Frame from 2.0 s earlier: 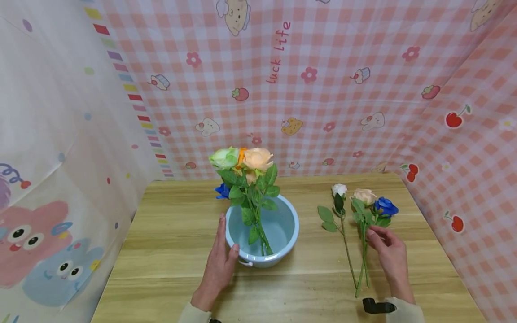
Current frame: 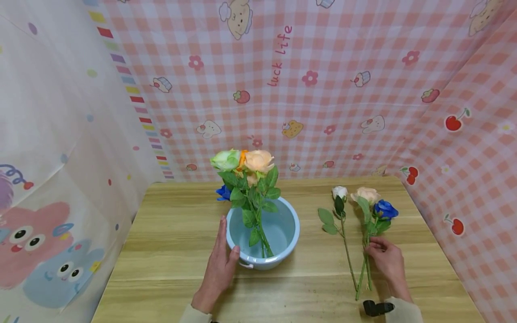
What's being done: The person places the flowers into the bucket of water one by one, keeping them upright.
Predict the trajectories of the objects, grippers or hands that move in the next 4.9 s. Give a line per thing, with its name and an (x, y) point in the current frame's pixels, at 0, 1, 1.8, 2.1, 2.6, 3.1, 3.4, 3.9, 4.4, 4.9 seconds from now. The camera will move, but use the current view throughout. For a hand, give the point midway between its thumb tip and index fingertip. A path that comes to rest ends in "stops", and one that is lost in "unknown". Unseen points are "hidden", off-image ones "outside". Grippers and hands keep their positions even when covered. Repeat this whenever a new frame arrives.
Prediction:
peach rose: (367, 217) (373, 201) (368, 191) (363, 186) (354, 180) (347, 178) (343, 175) (329, 171) (310, 168) (294, 180)
right hand: (361, 240) (364, 227) (353, 220) (347, 217) (335, 214) (325, 213) (320, 212) (309, 209) (293, 207) (278, 214)

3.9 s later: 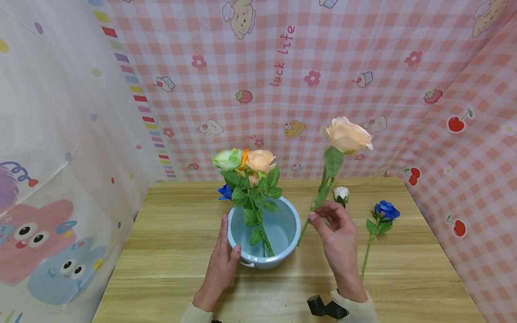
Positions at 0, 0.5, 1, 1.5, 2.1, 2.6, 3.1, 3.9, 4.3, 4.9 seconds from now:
peach rose: (330, 171) (311, 168) (296, 180) (271, 184) (275, 196) (284, 198) stops
white rose: (342, 200) (342, 200) (342, 200) (342, 200) (342, 200) (342, 200) (342, 200) (342, 200) (342, 200) (347, 219)
right hand: (310, 209) (294, 206) (280, 213) (271, 218) (271, 220) (296, 214) (334, 215) (343, 225) (341, 232) (341, 238)

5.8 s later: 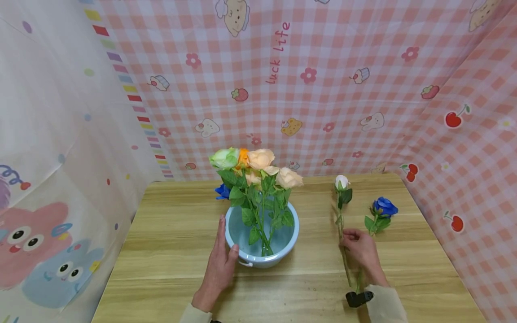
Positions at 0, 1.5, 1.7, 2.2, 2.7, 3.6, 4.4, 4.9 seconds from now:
white rose: (340, 214) (345, 190) (344, 189) (336, 183) (329, 175) (296, 162) (260, 182) (256, 185)
right hand: (338, 233) (336, 216) (334, 215) (327, 210) (319, 204) (287, 195) (264, 211) (261, 213)

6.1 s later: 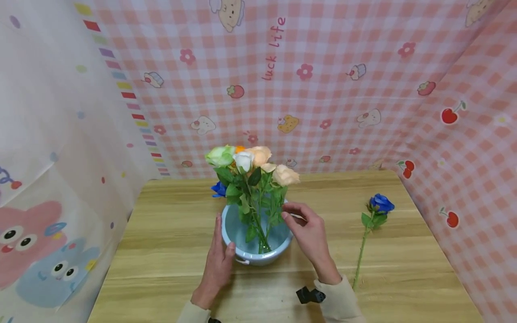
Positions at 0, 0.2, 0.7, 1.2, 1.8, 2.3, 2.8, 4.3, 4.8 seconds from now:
right hand: (281, 208) (292, 207) (327, 210) (357, 217) (365, 227) (362, 235) (358, 240) stops

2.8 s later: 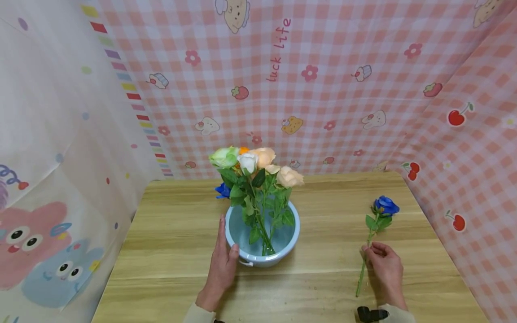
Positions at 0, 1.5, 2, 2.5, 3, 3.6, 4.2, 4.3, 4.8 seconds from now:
blue rose: (376, 223) (380, 226) (378, 225) (377, 218) (376, 208) (372, 193) (363, 185) (361, 184) (346, 180)
right hand: (362, 242) (364, 245) (364, 245) (363, 237) (360, 228) (355, 218) (347, 211) (345, 211) (331, 208)

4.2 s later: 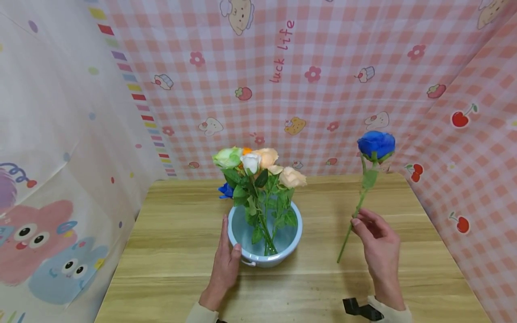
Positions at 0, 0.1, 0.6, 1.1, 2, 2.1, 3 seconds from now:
blue rose: (366, 185) (364, 184) (350, 179) (336, 171) (302, 172) (298, 176) (283, 186)
right hand: (350, 212) (348, 212) (334, 209) (319, 202) (292, 200) (289, 203) (282, 213)

